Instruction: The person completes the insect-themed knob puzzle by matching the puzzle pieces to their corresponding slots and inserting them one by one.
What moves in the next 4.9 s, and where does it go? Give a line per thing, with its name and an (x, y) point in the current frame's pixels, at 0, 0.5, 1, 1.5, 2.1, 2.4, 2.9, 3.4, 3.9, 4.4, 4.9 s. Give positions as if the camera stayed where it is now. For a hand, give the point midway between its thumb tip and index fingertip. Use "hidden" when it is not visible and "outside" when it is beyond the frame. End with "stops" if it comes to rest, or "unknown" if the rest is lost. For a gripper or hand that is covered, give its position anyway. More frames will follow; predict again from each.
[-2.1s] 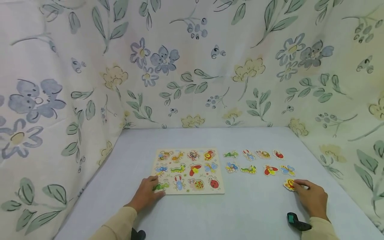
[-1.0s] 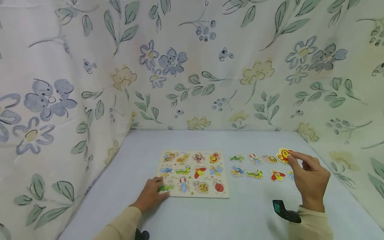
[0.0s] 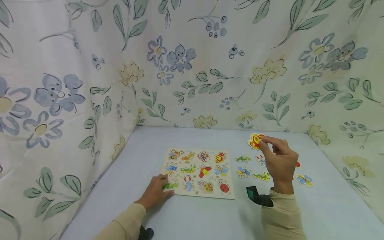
yellow and red snail puzzle piece: (256, 141) (239, 137) (224, 140) (219, 152) (218, 158) stops
blue-winged fly puzzle piece: (244, 173) (244, 173) (244, 173) (244, 173) (244, 173) (244, 173) (244, 173) (244, 173) (244, 173) (242, 172) (246, 163)
right hand: (262, 140) (245, 136) (227, 138) (220, 149) (220, 156) (220, 157) (224, 153) (240, 161) (242, 169) (242, 171) (248, 162)

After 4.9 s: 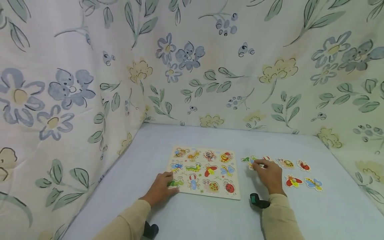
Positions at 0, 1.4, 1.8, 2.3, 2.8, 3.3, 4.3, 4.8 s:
blue-winged fly puzzle piece: (253, 164) (263, 147) (250, 143) (229, 145) (214, 144) (198, 148) (178, 158) (176, 166)
right hand: (254, 163) (269, 149) (254, 143) (233, 145) (217, 144) (199, 147) (173, 158) (173, 165)

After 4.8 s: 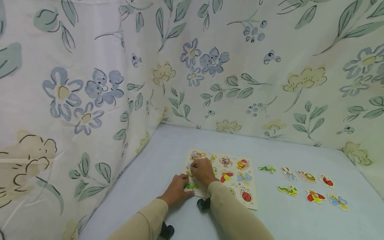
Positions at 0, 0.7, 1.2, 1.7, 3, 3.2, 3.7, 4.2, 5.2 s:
right hand: (190, 168) (189, 170) (189, 168) (192, 160) (260, 164) (275, 164) (301, 165) (297, 171) (290, 189)

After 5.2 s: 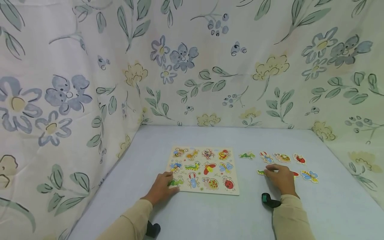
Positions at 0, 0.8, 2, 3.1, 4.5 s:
green caterpillar puzzle piece: (264, 173) (265, 161) (245, 143) (199, 148) (189, 167)
right hand: (267, 172) (269, 161) (250, 142) (202, 146) (188, 166)

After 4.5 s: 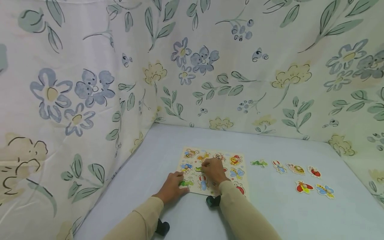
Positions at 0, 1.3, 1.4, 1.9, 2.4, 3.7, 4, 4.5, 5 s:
right hand: (200, 168) (208, 160) (211, 158) (227, 159) (255, 162) (309, 166) (312, 170) (311, 179) (306, 185)

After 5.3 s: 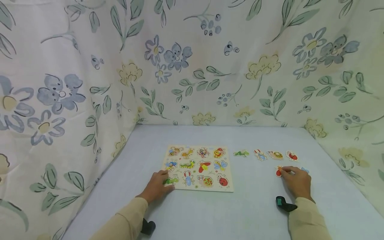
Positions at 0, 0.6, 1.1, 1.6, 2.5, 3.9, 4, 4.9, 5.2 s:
red-winged firefly puzzle piece: (282, 171) (281, 165) (278, 156) (268, 153) (228, 148) (201, 166) stops
right hand: (284, 172) (284, 163) (282, 154) (272, 150) (231, 145) (201, 162) (201, 163) (201, 166) (205, 162)

